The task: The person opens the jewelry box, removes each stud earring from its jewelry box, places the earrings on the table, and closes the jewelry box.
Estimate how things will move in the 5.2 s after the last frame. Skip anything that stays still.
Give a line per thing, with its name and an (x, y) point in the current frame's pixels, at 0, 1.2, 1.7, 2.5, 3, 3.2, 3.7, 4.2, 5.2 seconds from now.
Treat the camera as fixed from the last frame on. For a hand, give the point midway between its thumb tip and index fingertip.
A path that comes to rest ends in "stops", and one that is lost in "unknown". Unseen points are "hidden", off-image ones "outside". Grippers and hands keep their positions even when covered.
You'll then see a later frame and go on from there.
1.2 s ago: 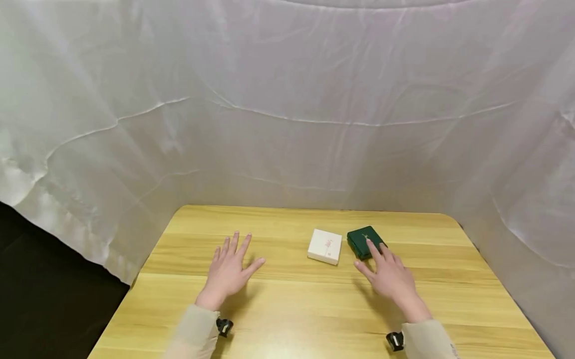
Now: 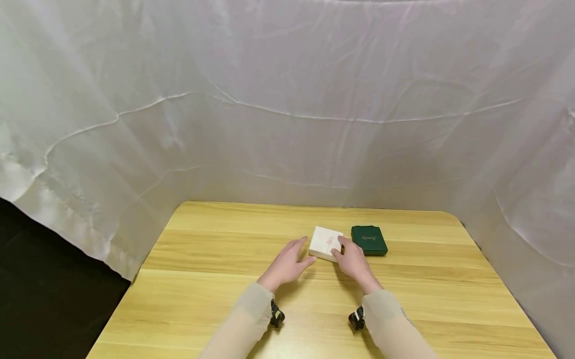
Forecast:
white jewelry box lid with pink print: (326, 241) (316, 250) (305, 260) (301, 278) stops
white jewelry box base with black insert: (324, 249) (315, 258) (305, 269) (300, 285) stops
left hand: (313, 246) (310, 255) (298, 265) (291, 282) (290, 286) (289, 286) (295, 283) stops
right hand: (337, 242) (327, 250) (317, 261) (313, 279) (312, 284) stops

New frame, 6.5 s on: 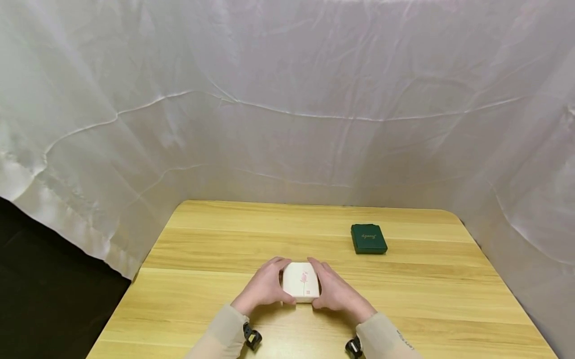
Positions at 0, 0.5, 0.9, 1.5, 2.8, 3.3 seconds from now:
white jewelry box lid with pink print: (301, 279) (302, 278) (301, 278) (302, 277) (252, 248) (244, 243)
left hand: (295, 281) (296, 280) (296, 280) (296, 277) (247, 252) (241, 246)

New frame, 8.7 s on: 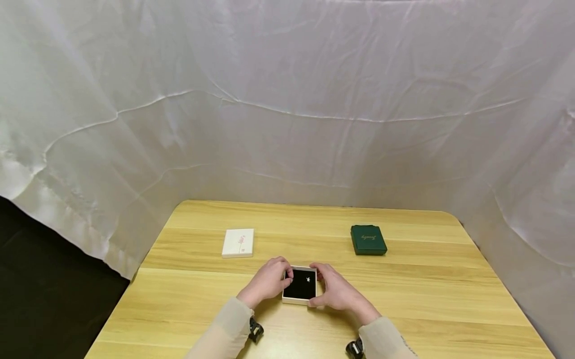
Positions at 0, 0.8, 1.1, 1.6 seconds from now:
small silver stud earring: (292, 278) (290, 278) (279, 276) (249, 275)
left hand: (293, 281) (291, 280) (281, 277) (251, 276)

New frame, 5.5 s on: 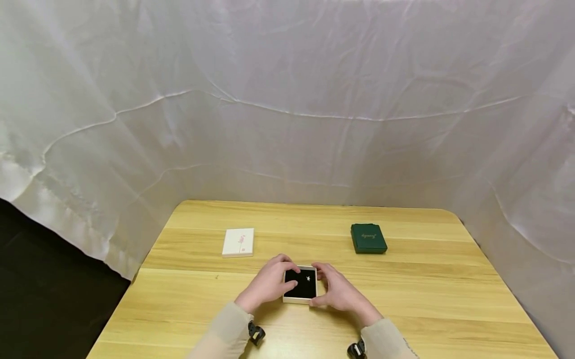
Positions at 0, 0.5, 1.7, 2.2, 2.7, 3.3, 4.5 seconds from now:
small silver stud earring: (308, 278) (308, 278) (308, 279) (309, 279) (306, 278) (283, 272) (212, 273)
left hand: (299, 277) (306, 277) (309, 279) (309, 282) (306, 281) (285, 274) (212, 274)

